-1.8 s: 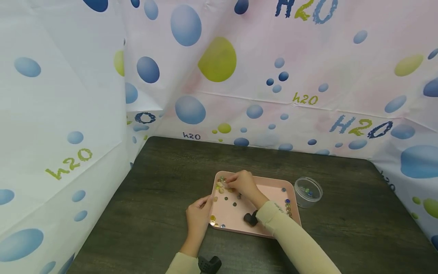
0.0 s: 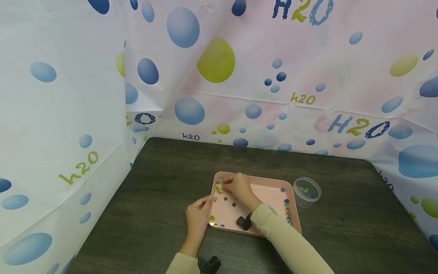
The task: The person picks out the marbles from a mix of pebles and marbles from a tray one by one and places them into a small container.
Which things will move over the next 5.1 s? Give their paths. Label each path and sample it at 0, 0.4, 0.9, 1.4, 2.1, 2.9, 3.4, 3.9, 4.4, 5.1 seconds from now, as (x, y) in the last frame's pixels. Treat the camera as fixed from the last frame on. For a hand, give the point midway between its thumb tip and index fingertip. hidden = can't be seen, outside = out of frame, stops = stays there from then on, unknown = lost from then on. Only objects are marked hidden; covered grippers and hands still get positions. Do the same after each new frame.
yellow-green glass marble: (218, 183) (218, 183) (218, 183) (218, 183) (218, 183) (218, 183) (224, 178) (257, 170) (290, 171) (310, 183)
right hand: (221, 186) (220, 184) (217, 182) (217, 182) (218, 182) (217, 183) (223, 177) (256, 168) (291, 169) (311, 182)

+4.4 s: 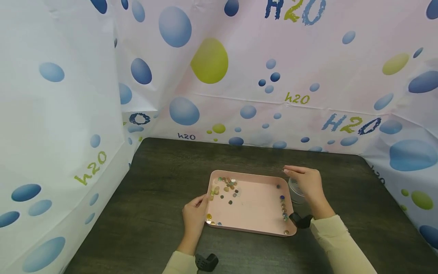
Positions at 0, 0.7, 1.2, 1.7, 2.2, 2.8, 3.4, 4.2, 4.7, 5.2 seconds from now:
yellow-green glass marble: (285, 170) (304, 181) (303, 179) (297, 185) stops
right hand: (286, 168) (305, 180) (305, 178) (294, 171) (265, 170) (233, 180) (218, 186) (213, 193) (210, 194) (209, 198)

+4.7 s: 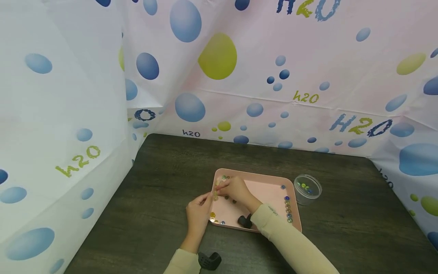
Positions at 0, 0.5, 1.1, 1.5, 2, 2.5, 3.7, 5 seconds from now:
yellow glass marble: (216, 191) (215, 194) (218, 190) (230, 183) (250, 178) (279, 173) (312, 183) (307, 190)
right hand: (215, 192) (214, 196) (217, 191) (228, 183) (250, 177) (278, 173) (313, 182) (259, 168)

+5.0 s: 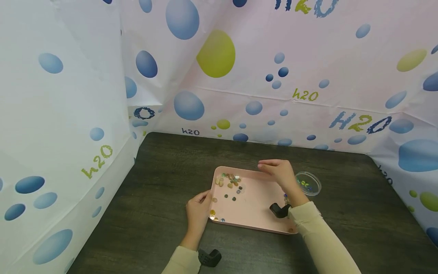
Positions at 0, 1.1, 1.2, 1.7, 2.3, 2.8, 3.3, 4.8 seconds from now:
green glass marble: (231, 176) hidden hidden hidden (226, 177) (228, 177) (239, 178) (305, 175)
right hand: (258, 164) (226, 173) (226, 173) (226, 174) (224, 178) (227, 175) (239, 176) (306, 174)

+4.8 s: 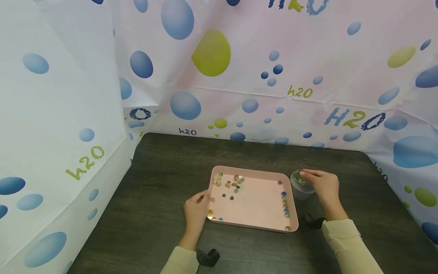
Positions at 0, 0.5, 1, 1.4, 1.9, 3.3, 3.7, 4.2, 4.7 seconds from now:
right hand: (302, 172) (303, 174) (300, 168) (278, 163) (252, 167) (221, 174) (217, 175) (214, 177) (218, 175)

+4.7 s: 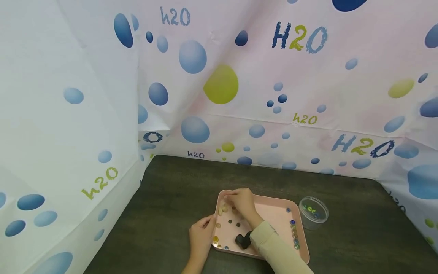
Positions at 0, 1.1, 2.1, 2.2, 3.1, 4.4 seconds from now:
green glass marble: (226, 197) (291, 195) (314, 203) (314, 202) hidden hidden
right hand: (225, 196) (292, 194) (315, 202) (314, 200) (270, 201) (224, 233)

